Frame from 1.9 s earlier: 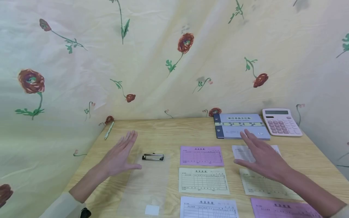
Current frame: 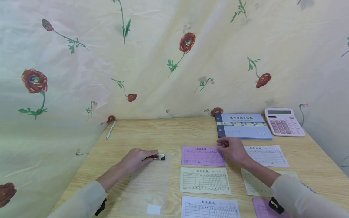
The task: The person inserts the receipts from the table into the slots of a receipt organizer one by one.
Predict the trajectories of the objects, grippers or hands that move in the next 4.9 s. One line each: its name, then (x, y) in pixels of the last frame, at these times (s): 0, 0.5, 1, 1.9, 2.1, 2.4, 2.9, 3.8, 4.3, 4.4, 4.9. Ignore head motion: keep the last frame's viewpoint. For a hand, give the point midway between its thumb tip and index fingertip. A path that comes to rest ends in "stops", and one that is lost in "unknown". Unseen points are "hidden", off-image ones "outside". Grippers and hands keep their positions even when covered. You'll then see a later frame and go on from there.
pink receipt: (203, 156) (201, 154) (199, 154) (199, 147) (196, 145) (187, 150) (168, 175) (152, 177) (151, 176) (151, 175) (151, 172)
right hand: (223, 146) (222, 146) (220, 149) (218, 134) (213, 132) (204, 134) (186, 153) (171, 164) (171, 162) stops

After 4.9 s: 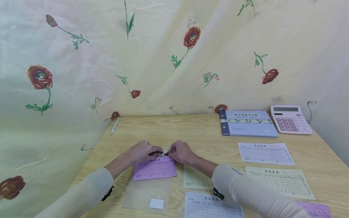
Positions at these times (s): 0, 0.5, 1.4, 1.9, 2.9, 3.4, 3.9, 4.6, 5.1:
pink receipt: (155, 168) (155, 166) (154, 163) stops

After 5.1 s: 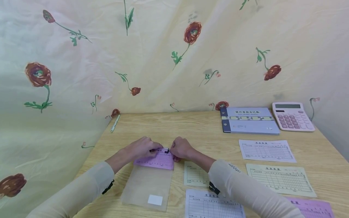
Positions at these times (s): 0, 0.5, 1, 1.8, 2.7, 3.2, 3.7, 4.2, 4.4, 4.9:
pale yellow receipt: (198, 175) (198, 175) (198, 175) (198, 175) (198, 175) (198, 175) (198, 175) (214, 179) stops
right hand: (177, 153) (177, 153) (176, 153) (186, 147) (221, 153) (233, 164) stops

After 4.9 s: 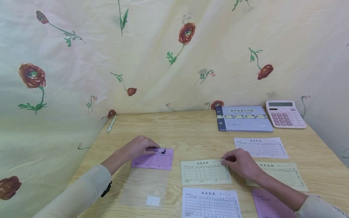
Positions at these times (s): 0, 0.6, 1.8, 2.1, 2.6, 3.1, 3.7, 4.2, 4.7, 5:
pale yellow receipt: (206, 172) (201, 168) (161, 177) (156, 175) (156, 174) (151, 168) stops
right hand: (226, 162) (221, 155) (182, 161) (177, 159) (175, 157) (174, 155) stops

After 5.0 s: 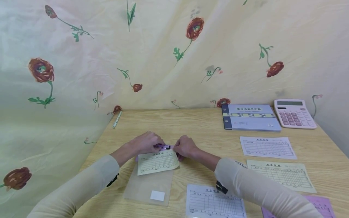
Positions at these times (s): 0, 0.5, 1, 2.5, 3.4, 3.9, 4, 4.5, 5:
pale yellow receipt: (158, 162) (157, 159) (157, 156) stops

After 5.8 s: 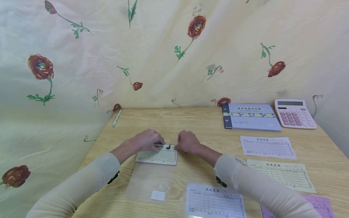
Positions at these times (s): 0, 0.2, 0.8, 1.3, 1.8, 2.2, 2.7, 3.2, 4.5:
white receipt: (215, 201) (215, 201) (215, 201) (215, 201) (215, 202) (217, 200) (216, 200) (209, 190) (168, 167)
right hand: (182, 147) (187, 145) (210, 156) (228, 186) (232, 198) (233, 195) (237, 188) (231, 178) (189, 156)

